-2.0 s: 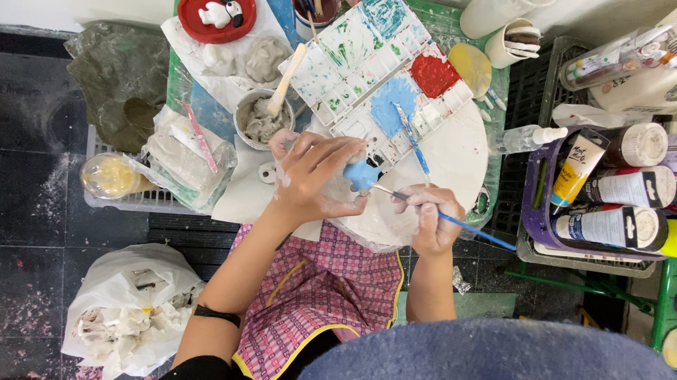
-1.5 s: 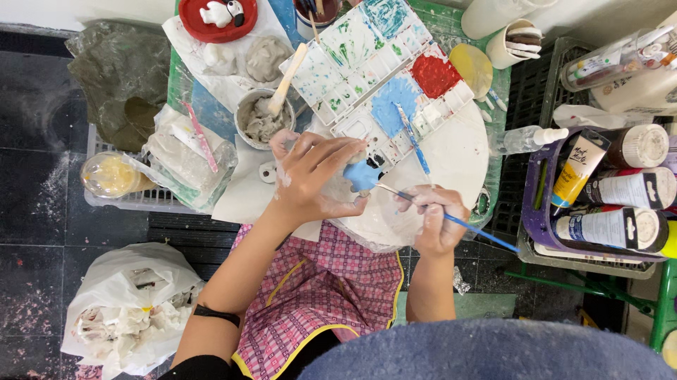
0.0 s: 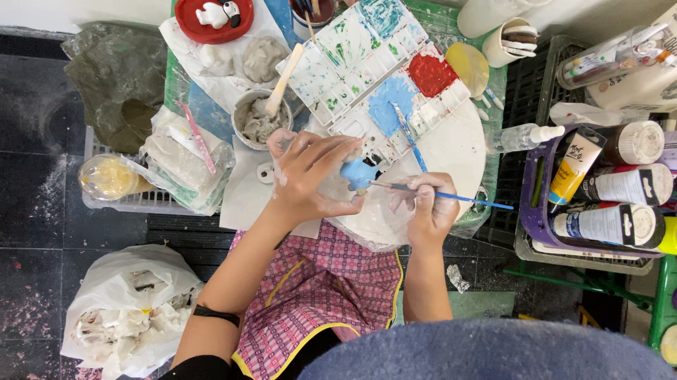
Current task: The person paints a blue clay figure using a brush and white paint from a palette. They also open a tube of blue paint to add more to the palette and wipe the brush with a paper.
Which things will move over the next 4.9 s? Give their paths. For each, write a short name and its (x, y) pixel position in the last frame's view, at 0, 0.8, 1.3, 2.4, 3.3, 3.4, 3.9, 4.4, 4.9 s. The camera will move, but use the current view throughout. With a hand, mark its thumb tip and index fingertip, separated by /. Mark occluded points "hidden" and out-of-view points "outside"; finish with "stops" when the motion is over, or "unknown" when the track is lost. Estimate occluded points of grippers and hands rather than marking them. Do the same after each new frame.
blue-painted clay figure: (358, 172) (356, 170) (351, 162) (351, 163) (355, 182) (353, 186) (356, 171) (359, 174) (364, 177)
thin blue-handled paintbrush: (441, 195) (451, 203) (454, 206) (452, 197) (457, 206) (454, 204) (452, 203) (444, 199) (410, 195)
left hand: (361, 192)/(354, 143) (357, 201)/(349, 141) (350, 184)/(344, 131) (343, 184)/(347, 135) (356, 200)/(346, 159) (357, 203)/(347, 161) (361, 191)/(354, 147) (367, 198)/(361, 150) (373, 193)/(378, 149)
right hand: (425, 186)/(419, 184) (448, 199)/(439, 193) (451, 204)/(443, 198) (450, 193)/(443, 185) (446, 200)/(452, 193) (443, 199)/(448, 192) (444, 196)/(447, 185) (437, 190)/(430, 179) (380, 197)/(400, 191)

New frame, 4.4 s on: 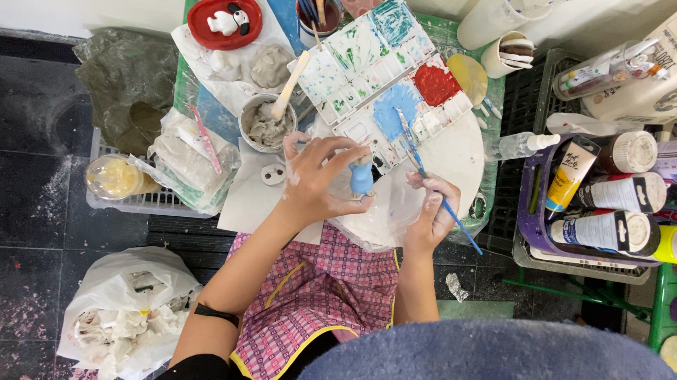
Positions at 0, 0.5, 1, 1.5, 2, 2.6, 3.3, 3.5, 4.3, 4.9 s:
blue-painted clay figure: (362, 175) (367, 179) (376, 180) (370, 175) (374, 172) (371, 172) (367, 174) (365, 171) (357, 166) (358, 168)
thin blue-handled paintbrush: (443, 202) (411, 197) (417, 192) (411, 196) (416, 196) (416, 196) (414, 197) (420, 194) (435, 217) (419, 224)
left hand: (369, 199)/(364, 152) (375, 194)/(380, 151) (378, 208)/(375, 151) (368, 203)/(364, 143) (373, 206)/(371, 138) (367, 204)/(364, 140) (359, 207)/(361, 146) (360, 204)/(356, 142) (357, 188)/(351, 143) (353, 177)/(359, 153)
right hand: (437, 193)/(431, 182) (382, 198)/(401, 193) (398, 200)/(411, 185) (377, 198)/(407, 189) (383, 194)/(410, 186) (394, 188)/(408, 185) (390, 187)/(403, 184) (415, 184)/(409, 169) (432, 208)/(426, 201) (410, 210)/(407, 203)

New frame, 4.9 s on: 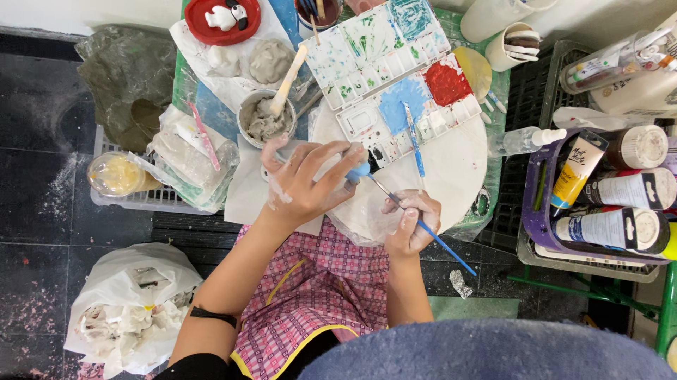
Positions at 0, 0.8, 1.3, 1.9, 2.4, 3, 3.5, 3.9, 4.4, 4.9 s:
blue-painted clay figure: (358, 167) (348, 159) (344, 156) (349, 161) (347, 160) (354, 166) (354, 165) (354, 166) (349, 157) (350, 158)
thin blue-handled paintbrush: (420, 223) (422, 226) (441, 212) (416, 229) (440, 208) (442, 196) (444, 204) (452, 196) (436, 215) (431, 205)
left hand: (353, 175)/(358, 151) (353, 186)/(342, 135) (349, 189)/(333, 133) (354, 182)/(341, 142) (355, 186)/(340, 135) (359, 193)/(350, 141) (357, 193)/(350, 144) (356, 190)/(350, 144) (354, 178)/(346, 131) (355, 178)/(346, 130)
right hand: (411, 209)/(408, 201) (415, 213)/(412, 204) (441, 203)/(435, 196) (402, 219)/(403, 203) (434, 204)/(429, 197) (427, 191)/(418, 185) (421, 192)/(416, 185) (436, 186)/(432, 179) (412, 203)/(417, 195) (405, 188)/(407, 182)

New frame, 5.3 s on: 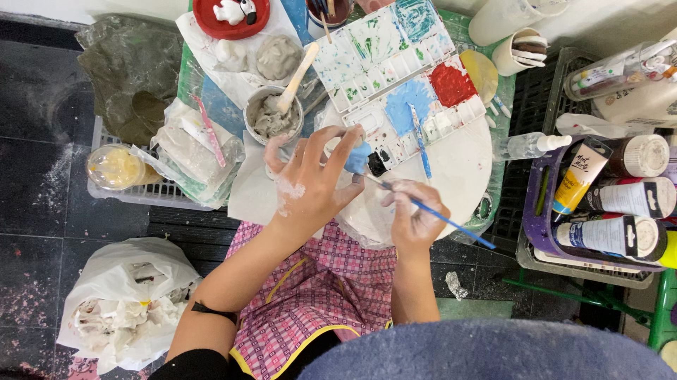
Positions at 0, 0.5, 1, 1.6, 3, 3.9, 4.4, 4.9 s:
blue-painted clay figure: (358, 156) (358, 155) (360, 155) (355, 155) (294, 156) (302, 151) (329, 177) (334, 178)
thin blue-handled paintbrush: (428, 210) (427, 205) (426, 206) (449, 202) (458, 203) (435, 216) (410, 215) (415, 216)
left hand: (359, 178)/(356, 130) (359, 178)/(356, 130) (359, 176)/(357, 129) (358, 174)/(354, 130) (277, 174)/(304, 122) (280, 171)/(325, 129) (305, 198)/(347, 149) (313, 202)/(348, 150)
right hand: (396, 188)/(397, 184) (401, 190)/(414, 187) (398, 183)/(406, 182) (435, 183)/(440, 184) (451, 191)/(448, 191) (411, 200)/(423, 196) (385, 202)/(399, 195) (392, 203)/(397, 195)

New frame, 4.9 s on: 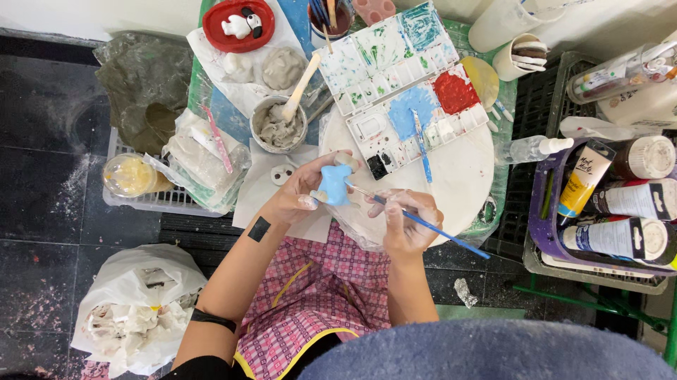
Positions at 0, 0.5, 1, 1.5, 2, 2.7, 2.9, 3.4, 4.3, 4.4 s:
blue-painted clay figure: (335, 183) (343, 187) (343, 189) (346, 191) (349, 191) (361, 197) (362, 199) (364, 199) (334, 181) (302, 176)
thin blue-handled paintbrush: (415, 218) (428, 190) (435, 207) (430, 239) (426, 236) (406, 222) (402, 224) (397, 219) (412, 214) (386, 220)
left hand: (314, 206)/(350, 155) (322, 212)/(354, 160) (325, 213)/(353, 159) (326, 216)/(357, 161) (329, 217)/(357, 159) (344, 227)/(362, 168) (346, 227)/(364, 170) (346, 224)/(365, 170) (321, 214)/(336, 152) (287, 205)/(303, 144)
right hand: (392, 206)/(397, 198) (409, 177)/(406, 181) (417, 198)/(413, 193) (406, 225)/(402, 215) (403, 225)/(400, 213) (380, 208)/(388, 200) (377, 209)/(385, 201) (378, 205)/(385, 195) (386, 203)/(394, 194) (359, 206)/(372, 196)

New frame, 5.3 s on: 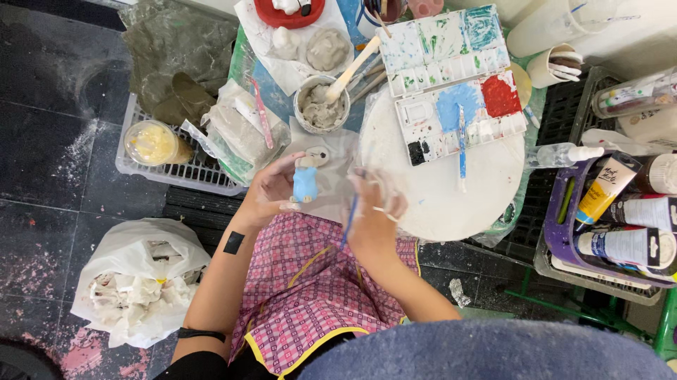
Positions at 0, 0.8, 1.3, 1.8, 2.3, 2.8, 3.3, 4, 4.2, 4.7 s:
blue-painted clay figure: (305, 182) (380, 176) (388, 181) (385, 186) (383, 185) (381, 183) (381, 184) (404, 162) stops
thin blue-handled paintbrush: (351, 211) (491, 147) (495, 147) (469, 213) (469, 220) (461, 218) (455, 203) (474, 213) (472, 212) (466, 220)
left hand: (296, 208)/(303, 153) (368, 206)/(375, 148) (375, 209)/(385, 153) (371, 212)/(386, 155) (371, 212)/(386, 156) (369, 210)/(382, 154) (367, 213)/(382, 155) (397, 172)/(414, 135) (400, 173)/(416, 140) (398, 176)/(414, 142)
right hand: (347, 203)/(354, 176) (473, 132)/(478, 128) (476, 132)/(475, 129) (461, 208)/(453, 201) (456, 211)/(449, 206) (456, 210)/(446, 207) (451, 195)/(438, 193) (458, 200)/(452, 195) (450, 195)/(445, 189) (441, 200)/(437, 192)

